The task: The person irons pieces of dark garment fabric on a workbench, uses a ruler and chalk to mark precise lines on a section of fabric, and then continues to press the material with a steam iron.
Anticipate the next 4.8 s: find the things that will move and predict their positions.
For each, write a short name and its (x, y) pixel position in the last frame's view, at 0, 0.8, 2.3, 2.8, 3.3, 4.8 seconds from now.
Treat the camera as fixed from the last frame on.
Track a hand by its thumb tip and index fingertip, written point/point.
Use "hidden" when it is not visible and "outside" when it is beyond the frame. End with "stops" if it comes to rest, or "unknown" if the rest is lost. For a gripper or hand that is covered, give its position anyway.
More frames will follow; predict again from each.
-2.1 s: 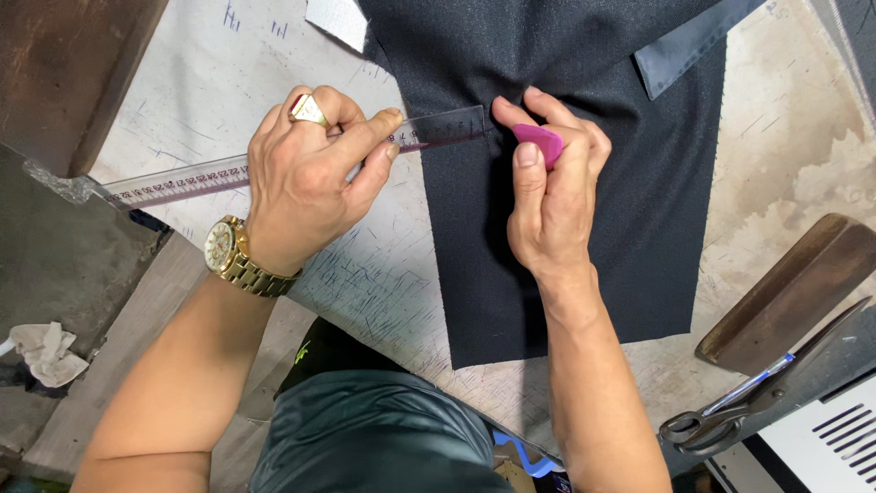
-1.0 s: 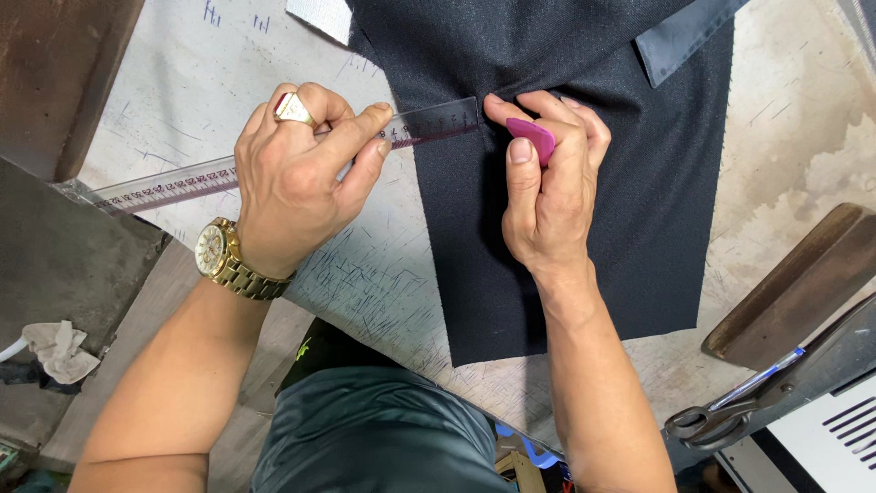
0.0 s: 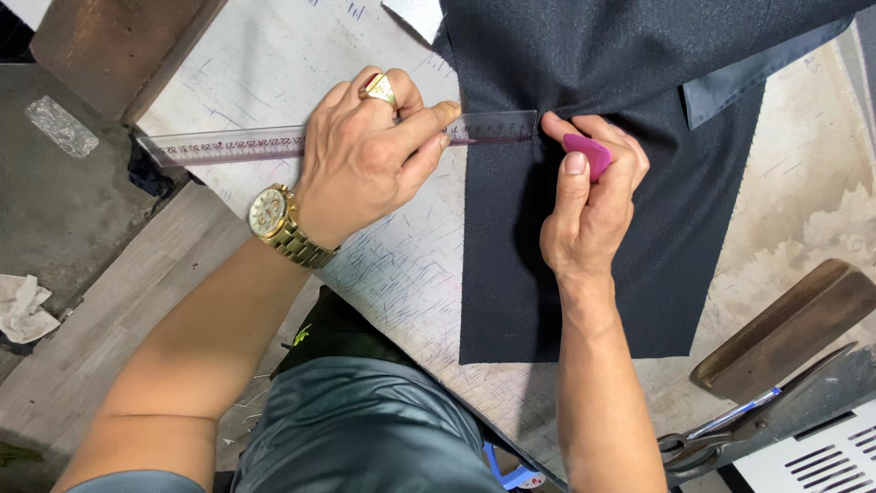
clear plastic ruler: (339, 140) (349, 268) (339, 187) (339, 188) (336, 189) (331, 192)
pink tailor's chalk: (587, 153) (516, 329) (549, 195) (548, 196) (540, 178) (587, 241)
left hand: (441, 125)/(455, 107) (438, 265)/(449, 249) (442, 186)/(449, 165) stops
right hand: (580, 163)/(568, 127) (505, 331)/(502, 317) (544, 206)/(556, 196) (546, 207)/(552, 200) (538, 190)/(543, 188) (607, 257)/(584, 218)

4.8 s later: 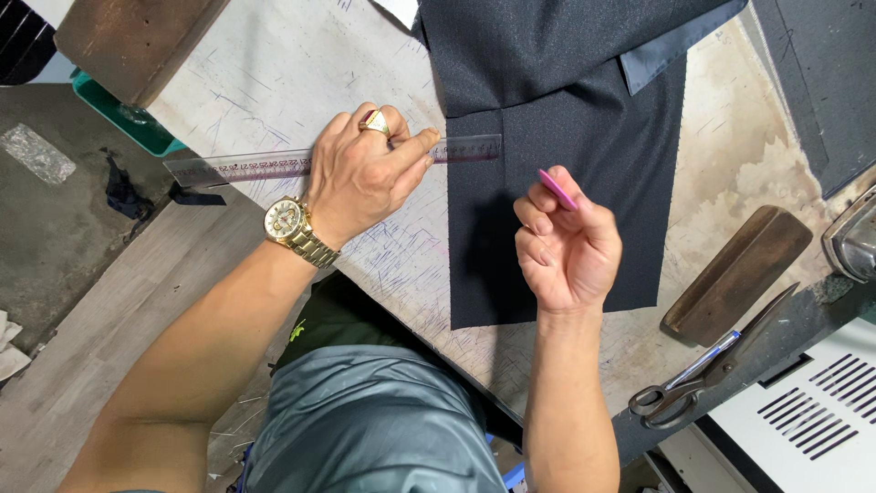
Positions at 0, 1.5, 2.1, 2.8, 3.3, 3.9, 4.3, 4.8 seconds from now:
clear plastic ruler: (335, 160) (332, 162) (360, 324) (367, 331) (370, 330) (371, 328) (472, 277) (477, 256)
pink tailor's chalk: (558, 190) (565, 217) (525, 315) (513, 306) (512, 301) (517, 306) (724, 254) (702, 268)
left hand: (428, 153)/(433, 137) (424, 160)/(429, 143) (436, 319)/(444, 304) (440, 323)/(444, 305) (442, 322)/(445, 304) (439, 318)/(444, 301) (477, 233)/(452, 171) (478, 254)/(478, 207)
right hand: (576, 203)/(554, 170) (572, 219)/(571, 220) (526, 316)/(523, 307) (512, 313)/(516, 305) (512, 310)/(520, 302) (521, 313)/(523, 310) (719, 267)/(710, 265) (690, 277)/(688, 277)

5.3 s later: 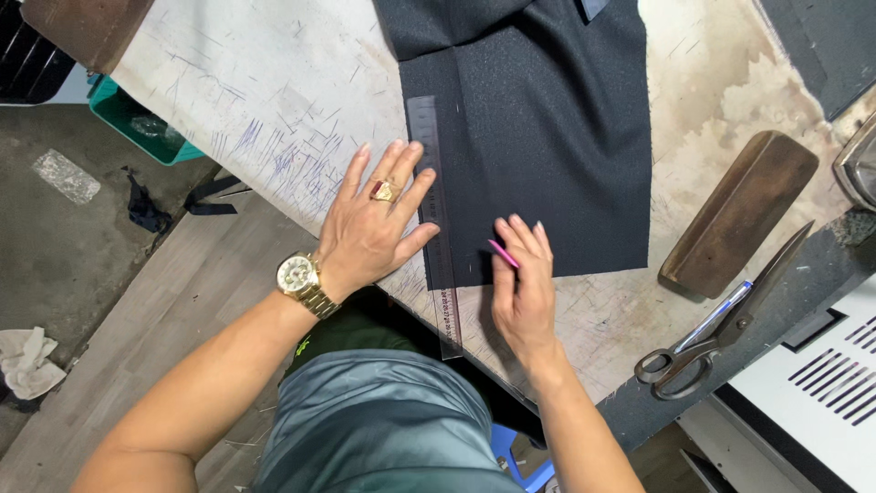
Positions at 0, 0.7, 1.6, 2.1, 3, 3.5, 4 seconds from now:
clear plastic ruler: (438, 227) (450, 195) stops
pink tailor's chalk: (504, 255) (482, 307) (475, 332) stops
left hand: (442, 222)/(435, 169) (449, 187)/(447, 128) stops
right hand: (493, 254)/(495, 246) (479, 306)/(474, 295) (470, 332)/(469, 322) stops

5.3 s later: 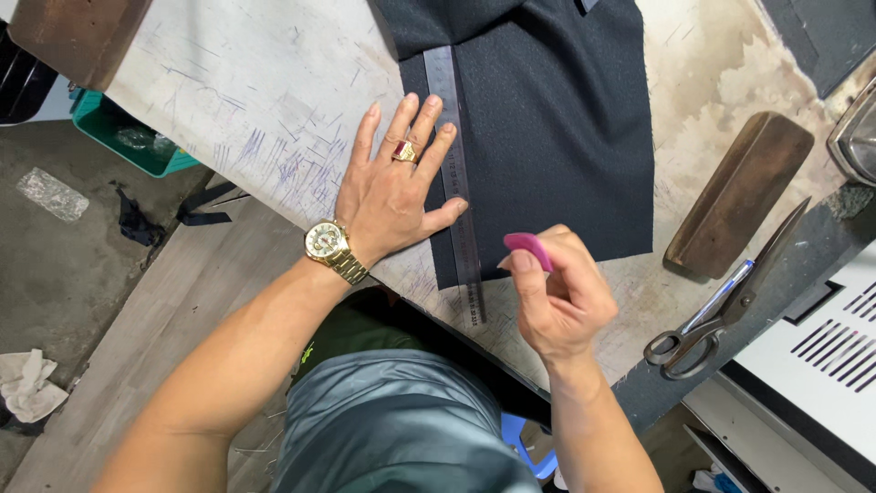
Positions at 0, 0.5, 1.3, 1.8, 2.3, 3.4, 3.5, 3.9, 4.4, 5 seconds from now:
clear plastic ruler: (457, 188) (450, 179) (444, 173) (442, 174) (433, 174) (434, 172) (435, 173) (431, 172) (430, 177) (443, 203)
pink tailor's chalk: (528, 249) (518, 202) (505, 166) (511, 139) (487, 84) (466, 53) (459, 51) (456, 51) (459, 81) (484, 282)
right hand: (518, 251)/(515, 244) (502, 199)/(518, 204) (493, 166)/(500, 157) (503, 147)/(506, 133) (490, 100)/(481, 86) (468, 58)/(474, 45) (462, 54)/(465, 51) (455, 48)/(459, 57) (460, 82)/(465, 95) (485, 288)/(483, 283)

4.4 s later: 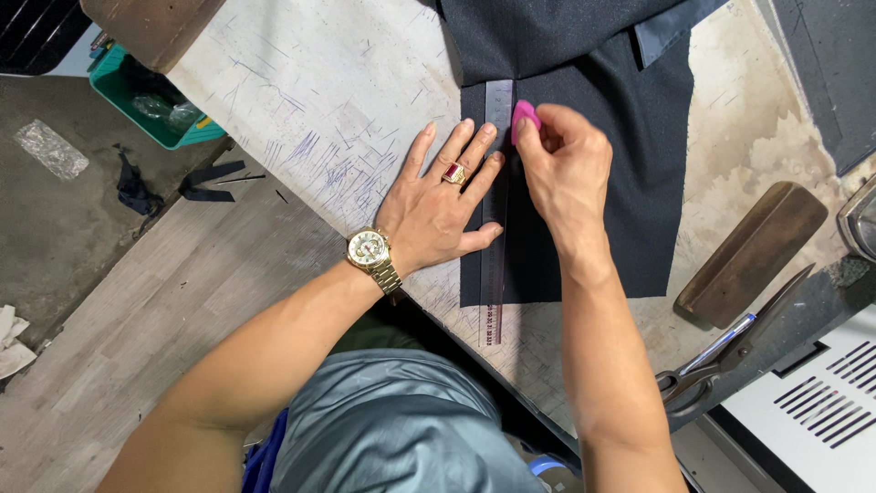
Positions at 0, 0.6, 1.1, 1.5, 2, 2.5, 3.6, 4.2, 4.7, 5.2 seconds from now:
clear plastic ruler: (495, 212) (504, 240) (452, 259) (296, 175) outside outside stops
pink tailor's chalk: (524, 119) (513, 308) (595, 400) (602, 402) (611, 404) stops
dark fabric garment: (578, 116) (578, 116) (578, 116) (578, 116) (578, 116) (578, 116) (579, 70) (691, 82) outside outside
left hand: (498, 225)/(499, 156) (502, 231)/(502, 157) (443, 217)/(453, 183) (322, 182)/(292, 131) outside (405, 107)/(424, 108) (515, 115)/(531, 106) outside (581, 93)/(582, 96) outside
right hand: (523, 119)/(525, 131) (513, 314)/(510, 309) (595, 404)/(596, 390) (608, 353)/(600, 349) (570, 316)/(579, 310) (516, 311)/(543, 325) (645, 329)/(644, 295) outside/(823, 221) (798, 185)/(758, 193) outside

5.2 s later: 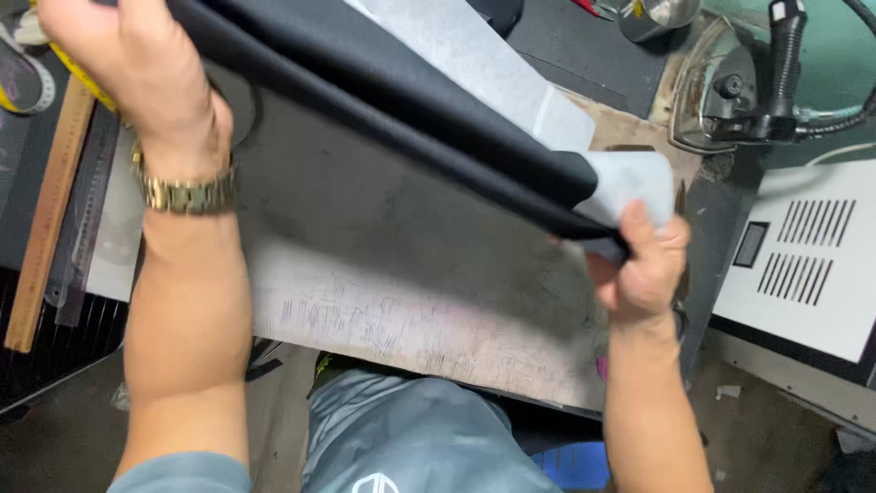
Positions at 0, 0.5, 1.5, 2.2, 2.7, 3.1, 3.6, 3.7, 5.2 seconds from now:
dark fabric garment: (397, 96) (350, 196) (332, 171) stops
brown wooden block: (624, 207) (624, 207) (627, 200) (396, 232) (391, 237) (313, 246) (301, 251) (301, 251) (608, 305)
steam iron: (739, 89) (739, 89) (739, 89) (735, 87) (728, 115) (478, 240) (393, 218) (385, 221) (628, 157)
left hand: outside (254, 256)/(224, 247) (504, 276)/(506, 241) (410, 265)/(382, 231) (408, 265)/(389, 230) (336, 276)/(304, 245) (321, 279)/(295, 251) (320, 279)/(295, 252) (399, 245)/(387, 222)
right hand: (615, 205)/(606, 189) (493, 325)/(494, 336) (602, 204)/(641, 191) (716, 128)/(739, 110) (747, 101)/(788, 57) (485, 218)/(514, 220) (393, 213)/(436, 215) (387, 214)/(428, 216) (619, 208)/(660, 151)

